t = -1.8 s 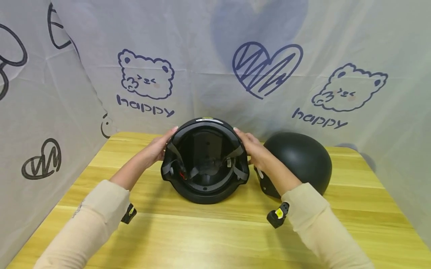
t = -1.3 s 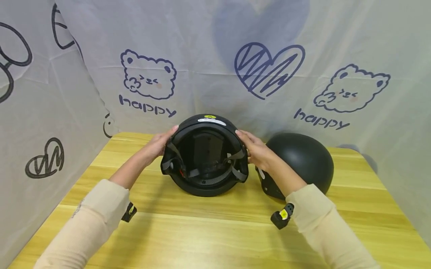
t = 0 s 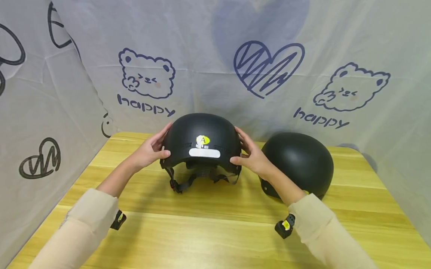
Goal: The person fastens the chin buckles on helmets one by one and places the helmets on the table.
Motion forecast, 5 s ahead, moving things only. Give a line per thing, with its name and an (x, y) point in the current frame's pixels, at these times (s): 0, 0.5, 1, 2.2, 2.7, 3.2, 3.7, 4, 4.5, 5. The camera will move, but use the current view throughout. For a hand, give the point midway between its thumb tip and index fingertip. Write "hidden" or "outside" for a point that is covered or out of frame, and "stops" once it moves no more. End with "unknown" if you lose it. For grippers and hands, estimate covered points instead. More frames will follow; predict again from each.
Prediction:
black helmet: (201, 143) (199, 157) (198, 166) (198, 170) (198, 167) (198, 165) stops
left hand: (174, 136) (170, 152) (170, 162) (174, 167) (174, 165) (174, 162) (174, 161) (174, 160) (176, 149) (198, 146)
right hand: (231, 140) (226, 155) (221, 169) (218, 179) (216, 177) (216, 174) (216, 171) (216, 170) (226, 163) (255, 158)

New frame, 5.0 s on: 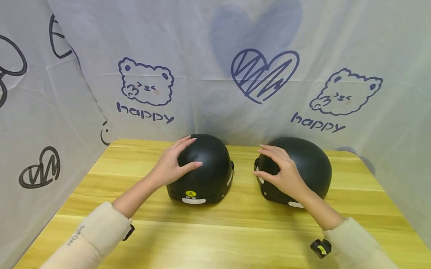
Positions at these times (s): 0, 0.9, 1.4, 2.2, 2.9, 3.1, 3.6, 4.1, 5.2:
black helmet: (296, 172) (296, 172) (296, 172) (296, 172) (294, 171) (295, 172) (295, 175) (296, 180) (295, 185)
left hand: (197, 151) (233, 156) (253, 161) (266, 164) (269, 166) (268, 167) (267, 173) (266, 180) (262, 183)
right hand: (253, 162) (291, 162) (305, 159) (319, 158) (318, 159) (317, 161) (317, 166) (319, 177) (317, 190)

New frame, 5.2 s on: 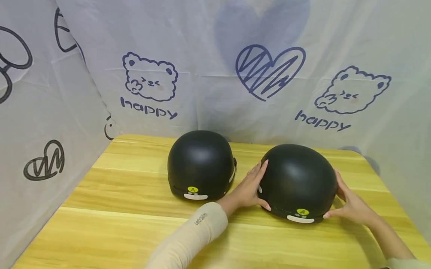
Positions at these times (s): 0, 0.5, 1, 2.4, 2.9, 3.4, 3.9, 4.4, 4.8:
black helmet: (298, 183) (296, 180) (295, 179) (303, 157) (301, 157) (301, 162) (300, 168) (300, 172) (300, 175)
left hand: (264, 181) (264, 178) (262, 176) (263, 149) (261, 139) (261, 143) (259, 147) stops
right hand: (320, 189) (323, 185) (324, 183) (337, 158) (339, 160) (339, 160) (338, 155) (331, 157) (328, 161)

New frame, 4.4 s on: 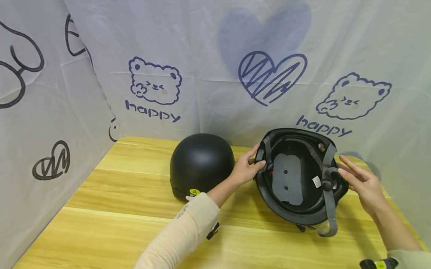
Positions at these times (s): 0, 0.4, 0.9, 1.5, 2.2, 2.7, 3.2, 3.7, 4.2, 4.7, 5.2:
left hand: (260, 150) (259, 152) (257, 152) (258, 152) (271, 152) (278, 157) (275, 156) (273, 165) (269, 168) (271, 168) (272, 166)
right hand: (332, 162) (328, 165) (327, 163) (327, 163) (328, 161) (298, 211) (293, 249) (295, 229) (302, 224) (312, 222) (314, 222)

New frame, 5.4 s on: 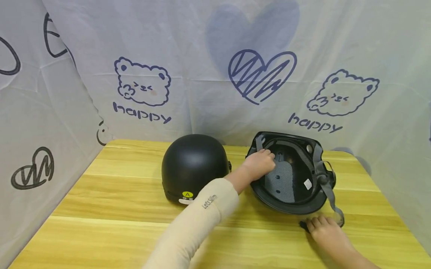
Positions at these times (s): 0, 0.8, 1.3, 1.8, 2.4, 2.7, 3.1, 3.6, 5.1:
right hand: (305, 220) (303, 231) (297, 237) (299, 213) (295, 176) (292, 171) (288, 166) (285, 165) (283, 164)

